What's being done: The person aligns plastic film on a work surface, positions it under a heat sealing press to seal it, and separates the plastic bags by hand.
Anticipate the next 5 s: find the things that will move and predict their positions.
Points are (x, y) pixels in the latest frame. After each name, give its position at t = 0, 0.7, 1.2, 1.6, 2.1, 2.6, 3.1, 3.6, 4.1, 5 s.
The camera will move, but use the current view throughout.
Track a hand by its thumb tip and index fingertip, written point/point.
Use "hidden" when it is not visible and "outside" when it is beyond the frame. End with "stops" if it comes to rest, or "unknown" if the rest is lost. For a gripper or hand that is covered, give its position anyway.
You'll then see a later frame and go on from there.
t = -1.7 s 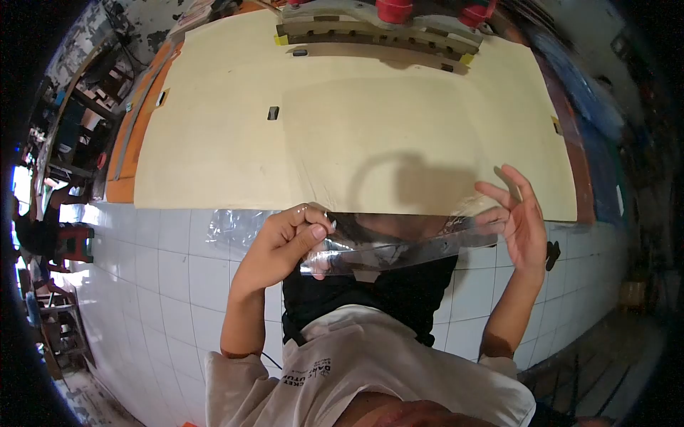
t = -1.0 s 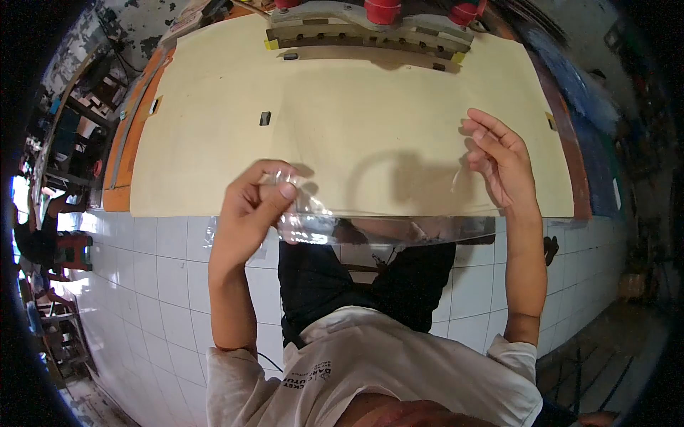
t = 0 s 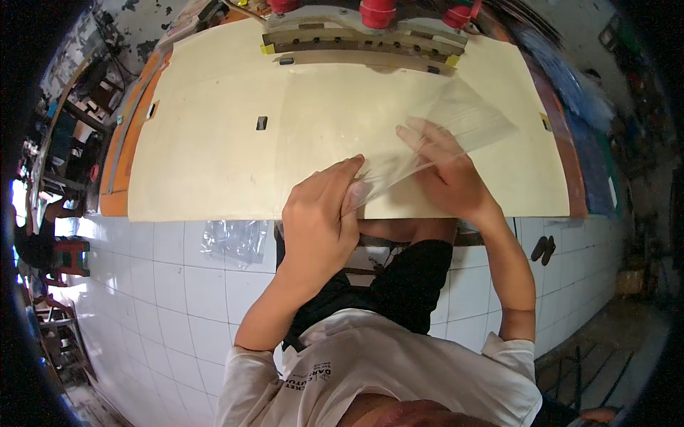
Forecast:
clear plastic film sheet: (427, 144) (426, 161) (417, 160) (389, 162) (366, 150) (353, 144) stops
left hand: (351, 187)/(357, 162) (360, 188)/(359, 166) (363, 192)/(361, 169) (346, 262)/(366, 182) (284, 100)/(288, 94) (277, 95)/(281, 85) (277, 90)/(280, 82) (278, 91)/(281, 78) (278, 94)/(279, 84) (275, 93)/(276, 84)
right hand: (418, 164)/(403, 135) (380, 288)/(384, 282) (489, 178)/(468, 147) (456, 113)/(447, 106) (450, 98)/(442, 94) (441, 91)/(437, 92) stops

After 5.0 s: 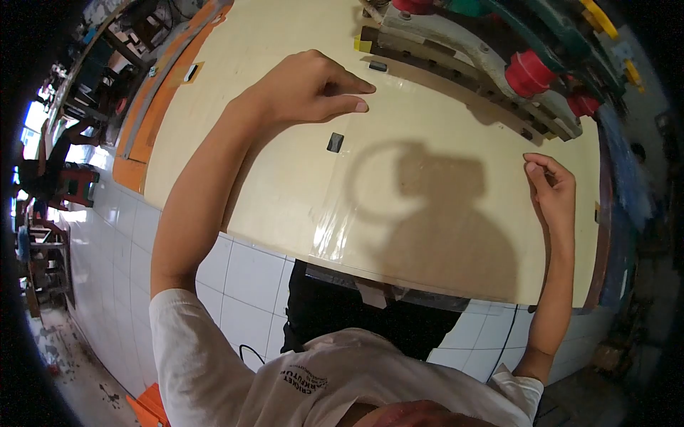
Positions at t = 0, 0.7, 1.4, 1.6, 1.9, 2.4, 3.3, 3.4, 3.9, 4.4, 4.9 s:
right hand: (529, 163)/(525, 159) (529, 165)/(527, 158) (521, 177)/(529, 156) (520, 176)/(530, 152) (521, 176)/(530, 153) stops

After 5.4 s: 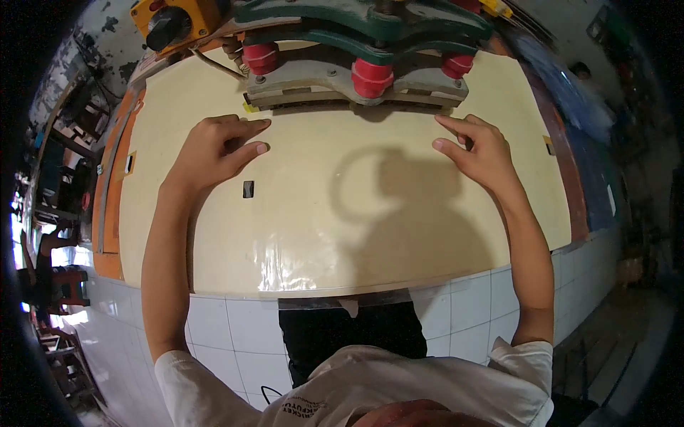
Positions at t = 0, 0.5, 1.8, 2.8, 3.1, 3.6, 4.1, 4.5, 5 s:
left hand: (264, 149)/(263, 125) (266, 149)/(264, 127) (262, 151)/(259, 125) (260, 150)/(257, 126) (260, 150)/(259, 126) (260, 151)/(260, 122) (258, 151)/(261, 123) (259, 151)/(261, 124) (249, 154)/(253, 127)

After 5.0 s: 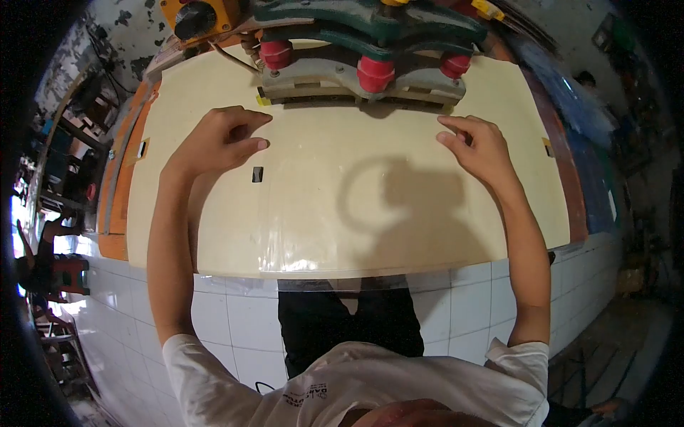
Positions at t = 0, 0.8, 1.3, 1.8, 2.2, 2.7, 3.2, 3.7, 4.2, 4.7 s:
clear plastic film sheet: hidden hidden (568, 217) (581, 216) (595, 211) (581, 196) (583, 186) (588, 141) (627, 170) (490, 314)
left hand: (260, 142)/(265, 118) (245, 125)/(233, 136) (244, 126)/(232, 137) (505, 311)/(514, 297) (585, 243)/(595, 216) (570, 218)/(569, 196) (574, 204)/(569, 189) (573, 154)/(571, 151) (604, 182)/(617, 177) (424, 358)/(432, 364)
right hand: (442, 138)/(445, 119) (600, 201)/(606, 197) (568, 254)/(556, 238) (586, 247)/(588, 244) (589, 229)/(591, 220) (593, 258)/(601, 272) (564, 209)/(592, 189) (569, 195)/(575, 182) (564, 195)/(570, 185) (566, 196)/(570, 186)

